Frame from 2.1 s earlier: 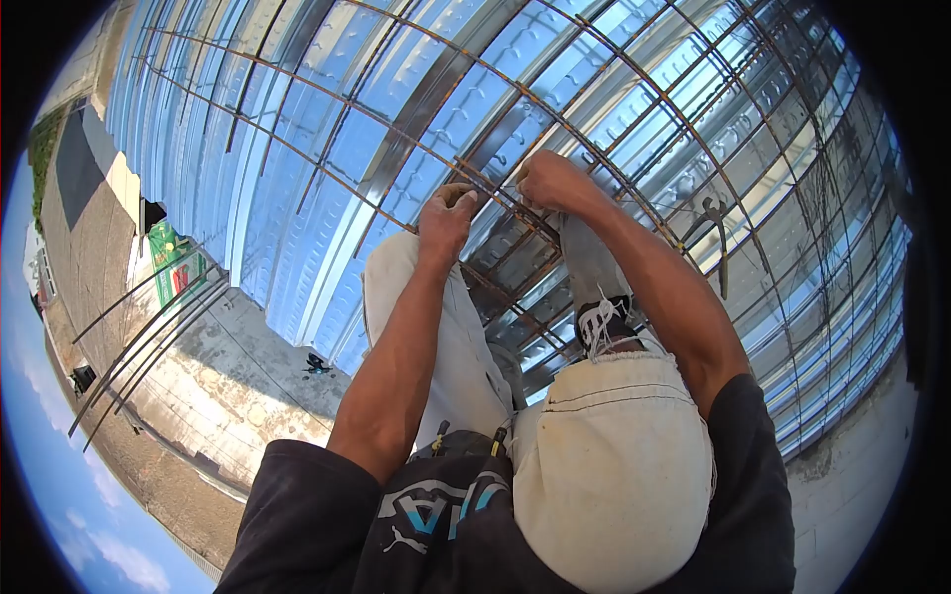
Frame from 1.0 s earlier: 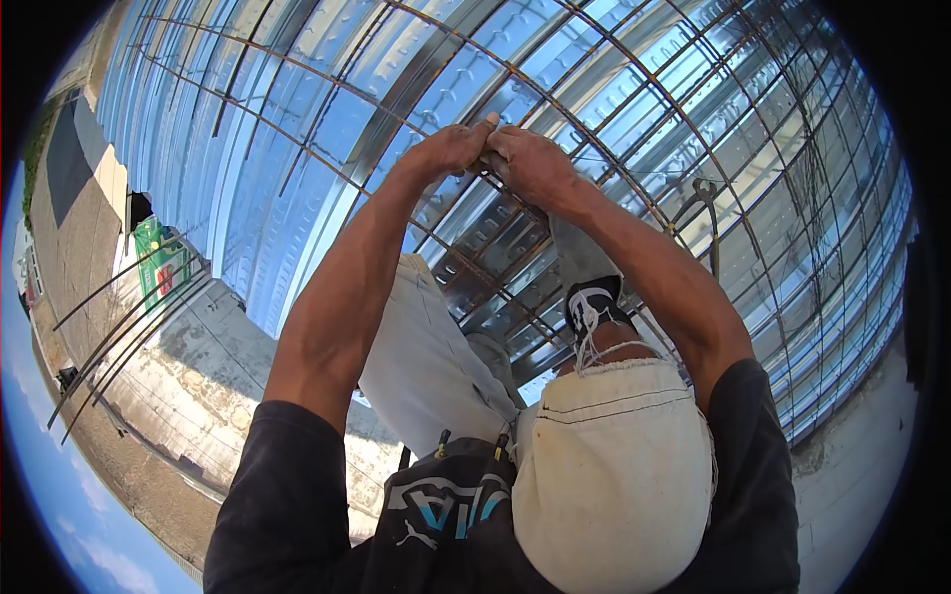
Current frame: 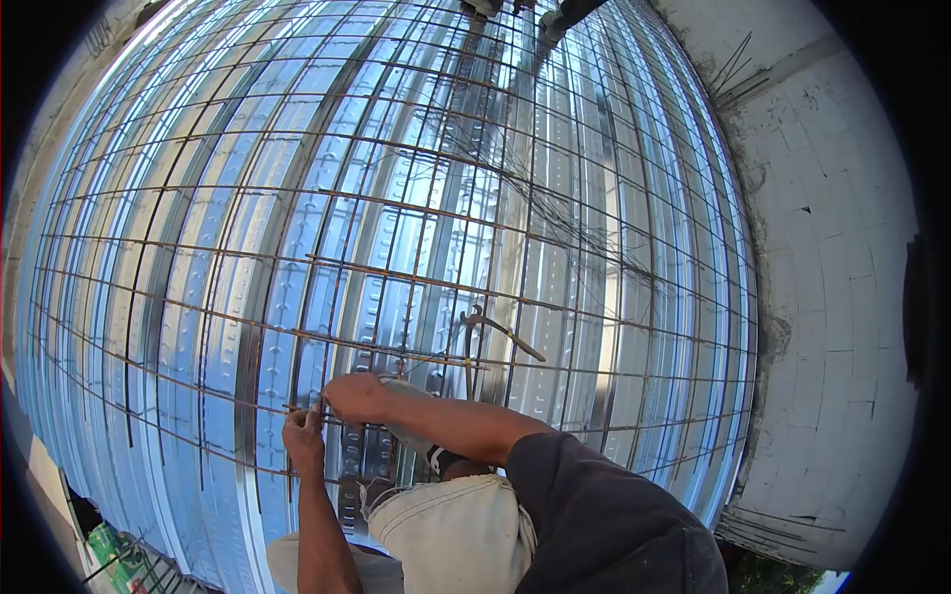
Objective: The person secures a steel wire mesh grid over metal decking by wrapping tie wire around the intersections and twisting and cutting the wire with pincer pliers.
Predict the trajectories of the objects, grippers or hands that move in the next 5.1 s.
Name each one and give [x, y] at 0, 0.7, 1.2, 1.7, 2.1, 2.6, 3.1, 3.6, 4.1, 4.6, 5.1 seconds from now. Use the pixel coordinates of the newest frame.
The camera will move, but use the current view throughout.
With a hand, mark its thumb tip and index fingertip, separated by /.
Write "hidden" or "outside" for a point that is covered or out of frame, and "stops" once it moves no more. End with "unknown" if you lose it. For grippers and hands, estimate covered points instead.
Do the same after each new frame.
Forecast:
pincer pliers: [483, 328] [485, 329] [481, 328] [447, 330] [438, 301] [367, 380] [331, 378] [330, 383] [335, 395] stops
left hand: [313, 407]/[314, 417] [318, 422]/[322, 410] [306, 405]/[299, 408] [300, 406]/[317, 414] stops
right hand: [343, 407]/[341, 403] [446, 338]/[457, 326] [503, 337]/[511, 329] [453, 338]/[460, 338] [426, 324]/[435, 311] [380, 403]/[365, 388] [339, 404]/[338, 405] [331, 409]/[330, 403] [339, 404]/[329, 395] [329, 429]/[342, 406] [299, 398]/[335, 395]

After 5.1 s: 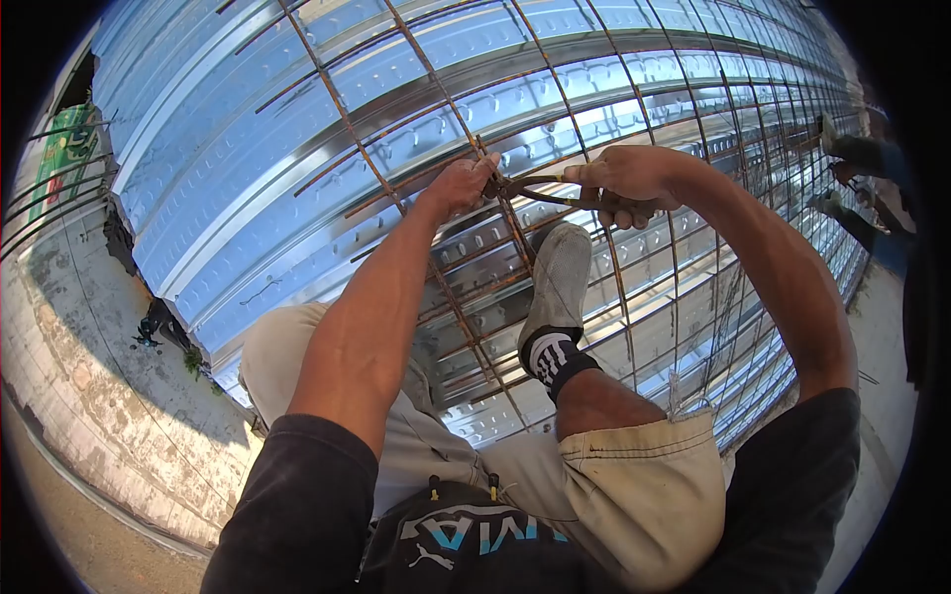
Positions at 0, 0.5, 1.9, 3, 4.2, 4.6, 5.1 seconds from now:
pincer pliers: [550, 190] [550, 202] [544, 163] [554, 175] [559, 174] [643, 194] [694, 208]
thin tie wire: [495, 178] [494, 177] [493, 181] [493, 181] [511, 181] [566, 194] [654, 189]
left hand: [500, 151]/[487, 188] [501, 155]/[489, 188] [492, 186]/[501, 180] [495, 184]/[501, 181] [512, 188]/[494, 213] [569, 205]/[579, 222] [662, 190]/[658, 196]
right hand: [571, 169]/[601, 211] [569, 249]/[595, 238] [551, 186]/[580, 146] [574, 200]/[594, 159] [587, 173]/[607, 192] [710, 232]/[711, 232] [670, 207]/[666, 197]

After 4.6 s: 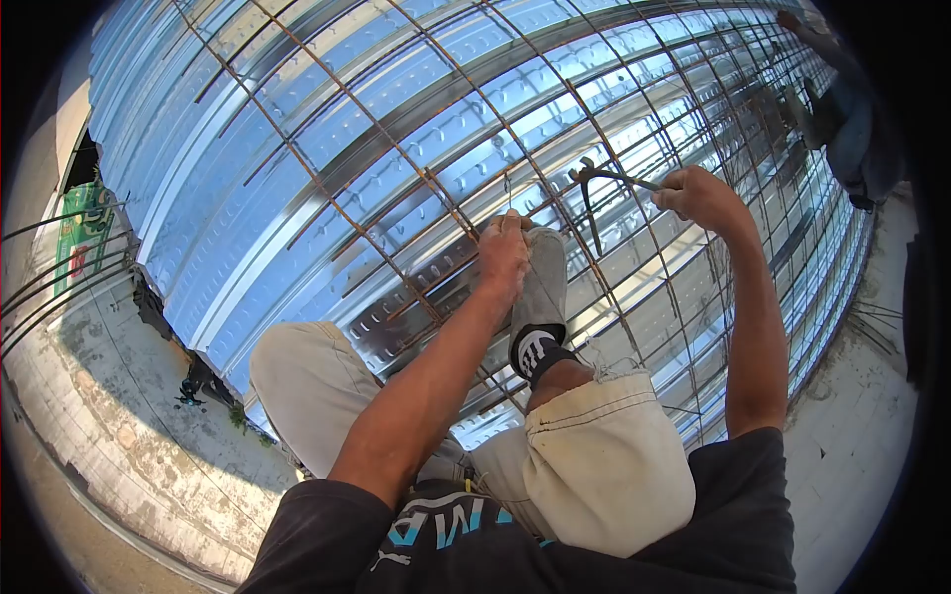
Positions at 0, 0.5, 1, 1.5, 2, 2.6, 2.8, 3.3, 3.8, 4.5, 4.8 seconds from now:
pincer pliers: [600, 181] [661, 182] stops
thin tie wire: [508, 200] [594, 172] [517, 126] [506, 123] [520, 126] [513, 127] [509, 119] [498, 100] [506, 108] [516, 127] [517, 134]
left hand: [513, 209]/[528, 223] [601, 171]/[602, 179] [484, 128]/[476, 133] [489, 114]/[483, 128] [515, 132]/[506, 131] [512, 119]/[498, 120] [517, 113]/[500, 123] [499, 76]/[493, 104] [524, 135]/[507, 111] [517, 118]/[504, 117] [512, 130]/[509, 119]
right hand: [657, 198]/[663, 198] [612, 185]/[610, 177] [560, 130]/[556, 132] [538, 123]/[531, 126] [533, 127]/[529, 130] [518, 153]/[517, 146] [516, 142]/[512, 142] [505, 101]/[502, 93] [507, 103]/[504, 99] [532, 141]/[522, 139] [524, 153]/[514, 155]

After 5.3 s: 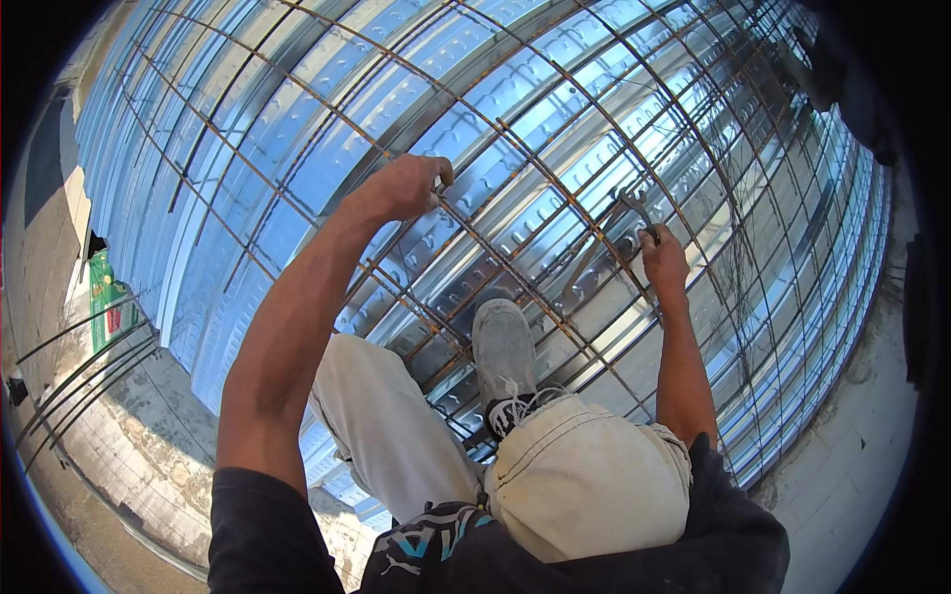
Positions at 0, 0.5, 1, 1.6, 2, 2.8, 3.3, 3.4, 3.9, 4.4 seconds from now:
pincer pliers: [633, 217] [598, 122] [524, 99] [488, 151] [456, 168] [439, 172] [439, 187] [424, 201] [417, 200] [434, 200]
thin tie wire: [441, 190] [426, 210] [437, 205] [431, 200] stops
left hand: [434, 203]/[443, 183] [431, 219]/[420, 209] [443, 219]/[425, 200] [439, 217]/[429, 199] [429, 209]/[431, 200] [428, 206]/[433, 200] [425, 208]/[431, 196] [426, 210]/[431, 198] [419, 195]/[423, 190] [423, 187]/[433, 190]
right hand: [642, 229]/[651, 228] [600, 131]/[591, 119] [536, 111]/[535, 88] [541, 161]/[540, 151] [518, 131]/[500, 153] [470, 148]/[461, 125] [459, 178]/[510, 170] [445, 213]/[489, 204] [429, 167]/[485, 196] [469, 223]/[504, 208]

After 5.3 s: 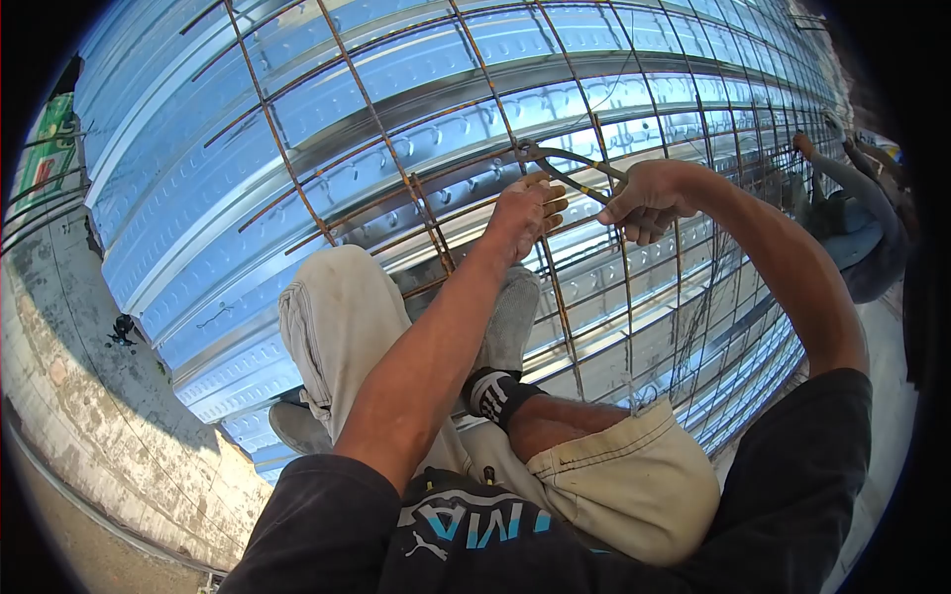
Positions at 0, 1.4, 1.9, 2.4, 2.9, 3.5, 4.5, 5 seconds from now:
pincer pliers: [572, 168] [582, 167] [605, 172] [656, 208] [694, 223] [650, 198] stops
thin tie wire: [528, 168] [507, 158] [531, 148] [451, 130] [533, 228] [527, 112] [504, 156] [645, 189]
left hand: [551, 183]/[548, 179] [510, 177]/[485, 156] [532, 143]/[506, 150] [456, 118]/[453, 132] [539, 231]/[517, 225] [526, 120]/[526, 73] [497, 160]/[489, 161] [654, 156]/[642, 165]
right hand: [603, 222]/[624, 225] [604, 201]/[618, 203] [620, 158]/[624, 198] [662, 233]/[663, 237] [684, 262]/[679, 260] [647, 232]/[659, 220] unknown

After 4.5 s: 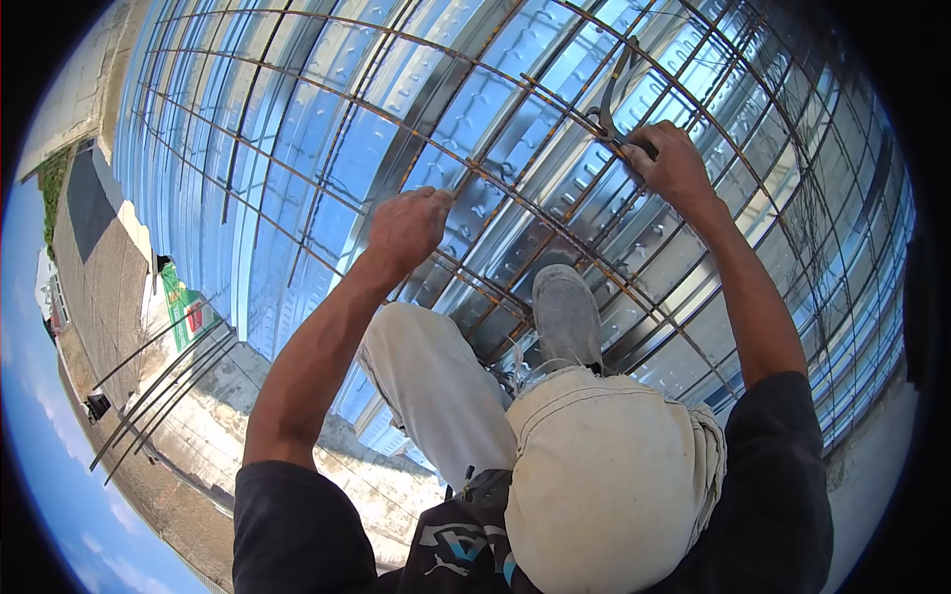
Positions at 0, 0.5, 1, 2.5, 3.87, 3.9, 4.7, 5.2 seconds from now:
thin tie wire: [450, 193] [547, 151] [570, 211] [532, 77] [518, 83] [516, 84] [525, 66] [534, 86]
left hand: [442, 205]/[445, 204] [519, 113]/[535, 122] [532, 152]/[536, 138] [518, 72]/[513, 79] [535, 98]/[533, 88] [534, 99]/[532, 89] [543, 98]/[535, 89] [530, 80]/[522, 83]

